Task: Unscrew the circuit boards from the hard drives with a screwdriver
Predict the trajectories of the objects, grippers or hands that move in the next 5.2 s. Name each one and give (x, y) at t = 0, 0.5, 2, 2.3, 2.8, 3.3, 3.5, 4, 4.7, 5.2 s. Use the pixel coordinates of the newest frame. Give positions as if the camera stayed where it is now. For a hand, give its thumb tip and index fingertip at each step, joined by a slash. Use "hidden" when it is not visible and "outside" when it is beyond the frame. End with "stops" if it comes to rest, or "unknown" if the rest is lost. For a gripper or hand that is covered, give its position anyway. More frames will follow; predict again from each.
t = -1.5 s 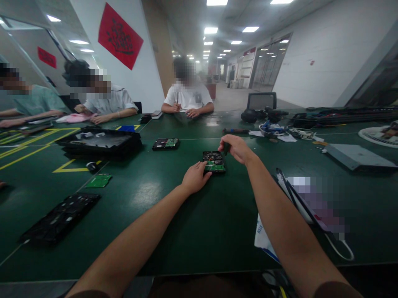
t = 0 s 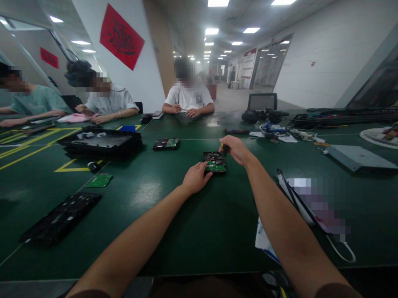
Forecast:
yellow and black screwdriver: (226, 150) (225, 150) (225, 148) (225, 150) (225, 148) (226, 149) (227, 149) (230, 147) (239, 170) (243, 171)
left hand: (211, 173)/(208, 162) (211, 173)/(208, 161) (211, 173)/(208, 162) (211, 173)/(207, 162) (211, 173)/(208, 162) (211, 173)/(208, 161) (211, 173)/(208, 161) (211, 173)/(208, 162) (213, 172)/(206, 159) (198, 153)/(196, 154)
right hand: (220, 139)/(222, 143) (220, 136)/(222, 143) (224, 132)/(221, 143) (220, 139)/(223, 142) (222, 135)/(221, 142) (223, 133)/(222, 144) (224, 132)/(223, 144) (225, 129)/(225, 141) (218, 157)/(224, 158) (222, 159)/(225, 161)

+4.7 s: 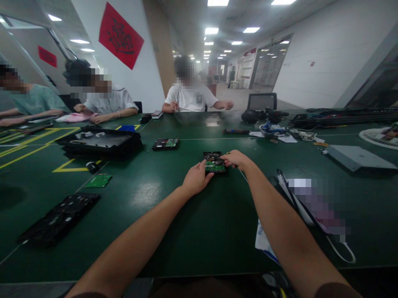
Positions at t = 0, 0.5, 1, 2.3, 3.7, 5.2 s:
black hard drive: (215, 162) (209, 166) (208, 168) (205, 179) (202, 184) (190, 194)
green circuit board with chips: (215, 167) (212, 171) (213, 172) (208, 169) (208, 173) (198, 183)
black hard drive: (61, 219) (61, 219) (61, 219) (61, 219) (110, 192) (208, 162)
green circuit board: (98, 180) (98, 180) (98, 180) (98, 180) (143, 171) (222, 156)
left hand: (213, 173)/(206, 159) (198, 153)/(196, 154) (192, 153)/(194, 157) (135, 183)/(128, 176) (151, 178)/(143, 171) (207, 147)/(207, 145)
right hand: (219, 158)/(224, 158) (222, 159)/(225, 161) (224, 158)/(226, 162) (211, 163)/(213, 165) (207, 166)/(209, 169) (223, 161)/(221, 157)

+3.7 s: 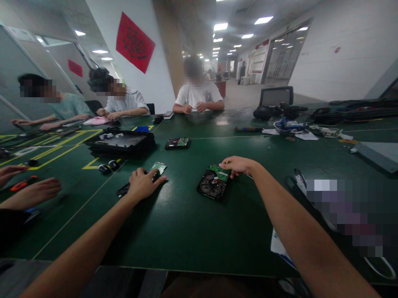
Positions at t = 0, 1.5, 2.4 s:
black hard drive: (213, 183) (202, 192) (194, 201)
green circuit board with chips: (219, 172) (210, 182) (202, 186)
black hard drive: (129, 189) (219, 161) (217, 163)
green circuit board: (157, 170) (234, 155) hidden
left hand: (164, 176)/(157, 170) (218, 147)/(217, 144) (207, 191)/(199, 173)
right hand: (218, 166)/(221, 168) (235, 160)/(232, 156) (223, 157)/(231, 155)

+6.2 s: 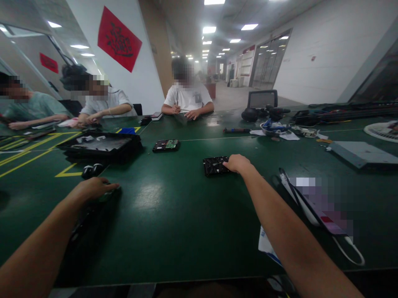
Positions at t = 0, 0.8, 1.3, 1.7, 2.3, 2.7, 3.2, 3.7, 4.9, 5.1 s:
yellow and black screwdriver: hidden hidden hidden (254, 165) (254, 164) (251, 164) (239, 150) (240, 150) (242, 157) (238, 170)
black hard drive: (87, 225) (88, 224) (60, 233) stops
black hard drive: (216, 166) (219, 165) (219, 165) (219, 165) (213, 164) (213, 165) (208, 163) stops
green circuit board: hidden (236, 161) (237, 161) (238, 160) (236, 159) (234, 155) (234, 151) (232, 154) (224, 156) (217, 161)
left hand: (118, 184)/(107, 186) (118, 183)/(104, 189) (183, 177)/(175, 167) (226, 183)/(224, 166) (216, 177)/(215, 167) (207, 174)/(214, 166) (197, 173)/(207, 163) (209, 173)/(205, 160) (218, 179)/(215, 169) (216, 177)/(212, 171)
right hand: (223, 162)/(231, 163) (234, 157)/(243, 160) (237, 161)/(243, 162) (241, 157)/(243, 160) (237, 154)/(237, 157) (233, 154)/(232, 153) (236, 153)/(235, 150) (239, 155)/(235, 152) (228, 153)/(228, 150) (221, 158)/(220, 152)

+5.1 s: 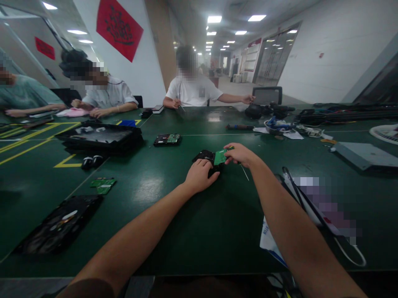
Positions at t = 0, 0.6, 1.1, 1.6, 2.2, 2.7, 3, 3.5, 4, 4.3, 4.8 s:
yellow and black screwdriver: (241, 167) (238, 169) (240, 172) (240, 170) (241, 172) (252, 165) hidden hidden hidden hidden hidden
green circuit board: (220, 157) (216, 158) (215, 159) (217, 162) (217, 162) (217, 162) (218, 160) (218, 165) stops
left hand: (219, 173)/(214, 167) (201, 156)/(201, 162) (203, 162)/(205, 160) (209, 166)/(210, 166) (209, 166)/(210, 166) (212, 166)/(211, 162) (224, 177)/(225, 165) (222, 177)/(218, 171) (219, 175)/(219, 170) stops
right hand: (224, 155)/(223, 148) (220, 156)/(221, 155) (220, 159)/(221, 154) (221, 163)/(222, 164) (220, 161)/(222, 163) (240, 148)/(239, 150) (232, 154)/(234, 151) (232, 154)/(232, 154) (235, 156)/(236, 155) (236, 157)/(236, 155) (236, 153)/(236, 154)

